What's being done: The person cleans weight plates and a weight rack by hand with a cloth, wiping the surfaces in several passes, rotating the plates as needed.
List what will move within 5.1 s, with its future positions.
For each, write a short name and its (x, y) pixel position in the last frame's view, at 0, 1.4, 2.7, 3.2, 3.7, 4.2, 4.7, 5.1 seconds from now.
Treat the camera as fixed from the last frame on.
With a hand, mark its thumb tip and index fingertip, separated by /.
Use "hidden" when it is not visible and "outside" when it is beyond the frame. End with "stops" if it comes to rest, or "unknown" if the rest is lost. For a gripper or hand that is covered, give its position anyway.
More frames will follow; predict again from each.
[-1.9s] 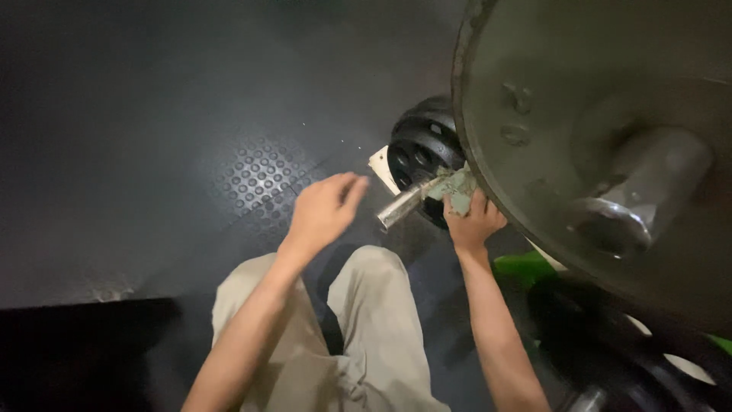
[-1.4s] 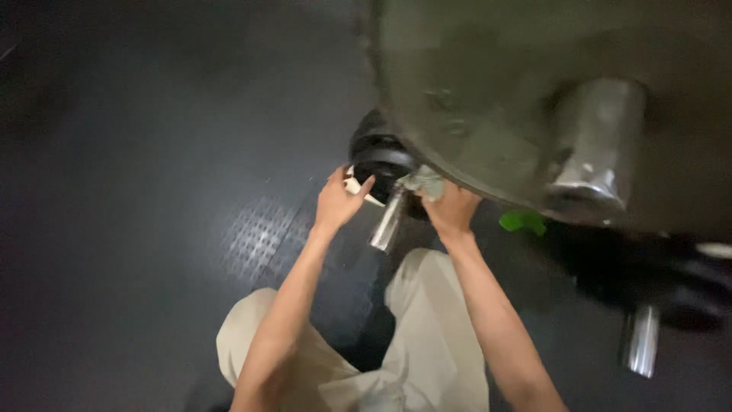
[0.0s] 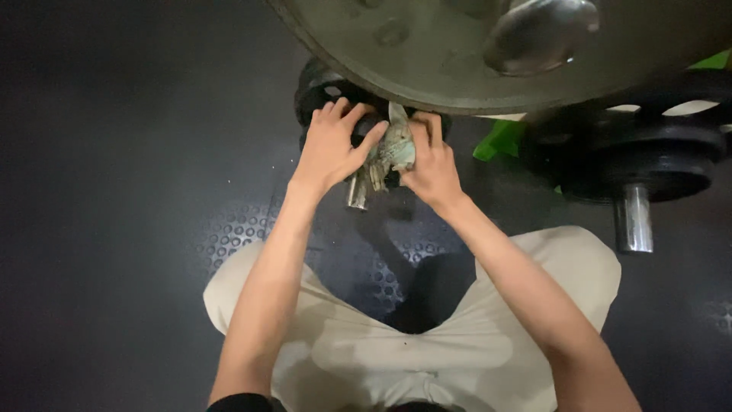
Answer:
dirty pale green cloth: (392, 150) (386, 135) (438, 169) (406, 171) (385, 184) (383, 179) (402, 163) (439, 181)
left hand: (381, 127)/(371, 115) (365, 155)/(378, 107) (401, 161)/(421, 130) (404, 133)/(406, 123) (387, 153)/(396, 142) (383, 141)/(389, 139) (321, 88)/(323, 83) (443, 201)/(437, 153)
right hand: (407, 164)/(410, 124) (393, 147)/(400, 113) (448, 159)/(457, 130) (455, 135)/(448, 122) (488, 99)/(420, 118) (409, 176)/(388, 151) (437, 188)/(430, 183) (471, 151)/(462, 132)

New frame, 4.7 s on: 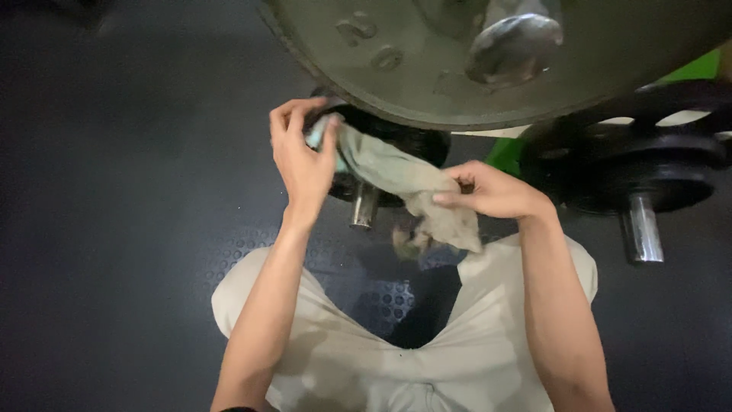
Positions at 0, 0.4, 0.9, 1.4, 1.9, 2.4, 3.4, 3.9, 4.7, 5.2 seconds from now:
dirty pale green cloth: (403, 181) (439, 197) (413, 184) (433, 189) (465, 195) (449, 199) (397, 172) (381, 180) (369, 181) (377, 175)
left hand: (324, 113)/(326, 109) (443, 216)/(437, 171) (392, 177)/(405, 151) (407, 189)/(410, 138) (439, 251)/(430, 253) (413, 158)/(404, 177) (354, 143)/(353, 152) (355, 160)/(343, 133) (342, 149)/(348, 135) (372, 191)/(352, 130)
right hand: (438, 205)/(431, 200) (468, 167)/(459, 150) (479, 213)/(466, 185) (433, 209)/(432, 161) (482, 188)/(485, 157) (457, 221)/(454, 140) (405, 185)/(394, 148) (387, 187)/(383, 160) (374, 179)/(376, 140) (389, 181)/(371, 135)

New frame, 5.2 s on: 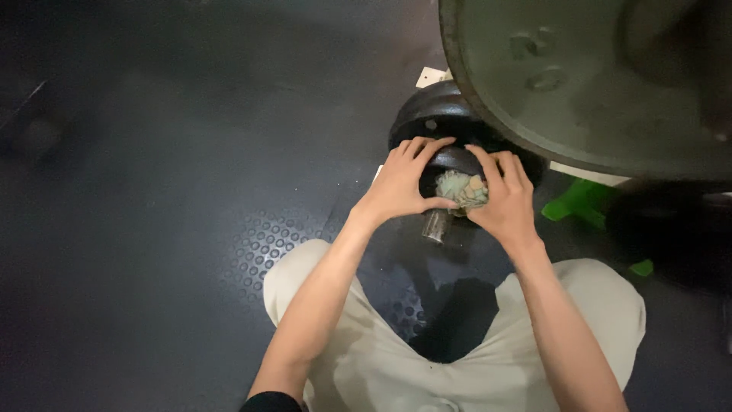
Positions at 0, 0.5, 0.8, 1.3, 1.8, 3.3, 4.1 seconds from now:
dirty pale green cloth: (462, 190) (462, 194) (462, 190) (463, 195) (469, 213) (463, 198) (459, 203)
left hand: (456, 206)/(451, 140) (450, 201)/(454, 144) (446, 196)/(454, 145) (455, 197)/(452, 146) (460, 149)/(435, 155) (459, 145)/(451, 146) (451, 142)/(447, 143)
right hand: (471, 199)/(470, 149) (467, 208)/(472, 145) (456, 201)/(474, 140) (468, 195)/(470, 150) (464, 201)/(462, 156) (472, 194)/(467, 143) (465, 199)/(462, 150)

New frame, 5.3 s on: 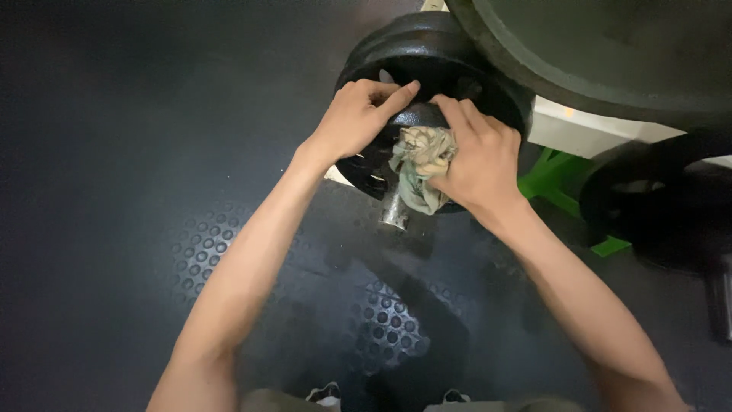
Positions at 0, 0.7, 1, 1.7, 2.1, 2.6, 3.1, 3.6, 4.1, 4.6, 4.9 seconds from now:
dirty pale green cloth: (423, 164) (447, 182) (463, 179) (436, 171) (439, 175) (426, 168) (434, 177) stops
left hand: (414, 90)/(410, 97) (415, 90)/(412, 110) (415, 90)/(401, 121) (349, 99)/(377, 115) (406, 95)/(415, 102) (404, 87)/(408, 94) (423, 162)/(420, 105) (427, 144)/(404, 98) (437, 108)/(414, 112) (426, 89)/(387, 133) (425, 88)/(388, 131)
right hand: (429, 170)/(439, 103) (441, 169)/(472, 108) (454, 171)/(467, 107) (428, 169)/(443, 103) (433, 173)/(444, 101) (435, 174)/(446, 104) (426, 173)/(438, 97) (430, 177)/(433, 101) (435, 153)/(441, 100) (427, 167)/(450, 134) (438, 175)/(451, 164)

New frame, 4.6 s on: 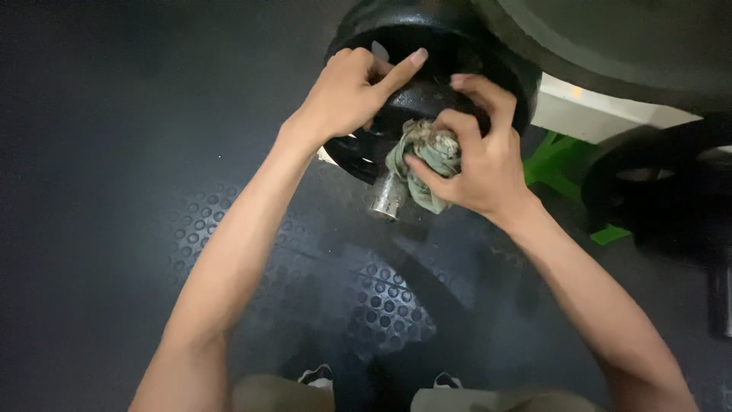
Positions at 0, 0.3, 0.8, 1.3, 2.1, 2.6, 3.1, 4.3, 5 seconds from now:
dirty pale green cloth: (426, 161) (427, 162) (409, 166) (411, 155) (415, 169) (426, 168) (403, 164) (399, 164) (414, 182)
left hand: (418, 63)/(377, 112) (417, 62)/(378, 110) (416, 58)/(397, 94) (409, 58)/(398, 77) (404, 55)/(400, 73) (404, 56)/(394, 86) (400, 57)/(392, 89) (385, 57)/(371, 101) (369, 53)/(359, 99)
right hand: (418, 150)/(443, 115) (430, 159)/(444, 147) (410, 154)/(437, 100) (431, 143)/(439, 79) (454, 163)/(426, 73) (455, 155)/(426, 79) (413, 139)/(409, 77) (415, 138)/(432, 77) (415, 157)/(435, 77)

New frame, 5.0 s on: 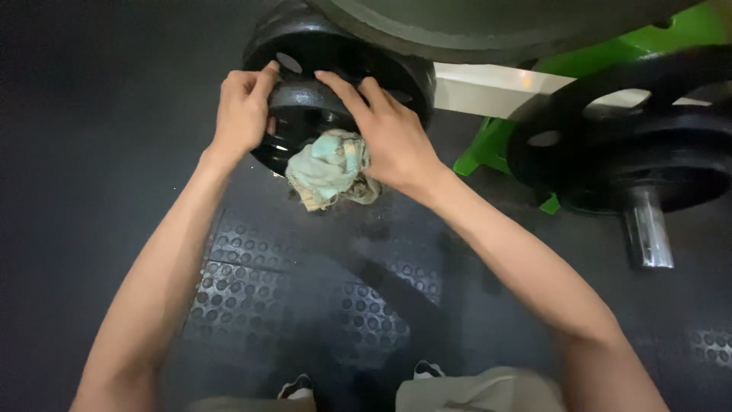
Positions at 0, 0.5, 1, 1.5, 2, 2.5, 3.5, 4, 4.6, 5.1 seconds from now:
dirty pale green cloth: (329, 169) (348, 171) (329, 169) (341, 182) (336, 177) (343, 180) (366, 193) (362, 192) (416, 246) (396, 264)
small black weight plate with holes: (317, 134) (321, 131) (317, 135) (317, 135) (317, 136) (322, 140) (333, 139) (328, 140) stops
left hand: (275, 64)/(278, 106) (287, 59)/(291, 94) (279, 64)/(289, 92) (282, 63)/(290, 97) (272, 68)/(280, 110) (275, 69)/(276, 115) (254, 95)/(280, 125) (251, 99)/(285, 121) (294, 80)/(294, 79) (294, 79)/(293, 85)
right hand: (329, 148)/(321, 72) (357, 154)/(347, 75) (350, 138)/(329, 78) (357, 168)/(352, 85) (345, 149)/(330, 81) (351, 145)/(361, 84) (364, 162)/(386, 102) (359, 152)/(381, 108) (419, 212)/(389, 118) (401, 261)/(373, 240)

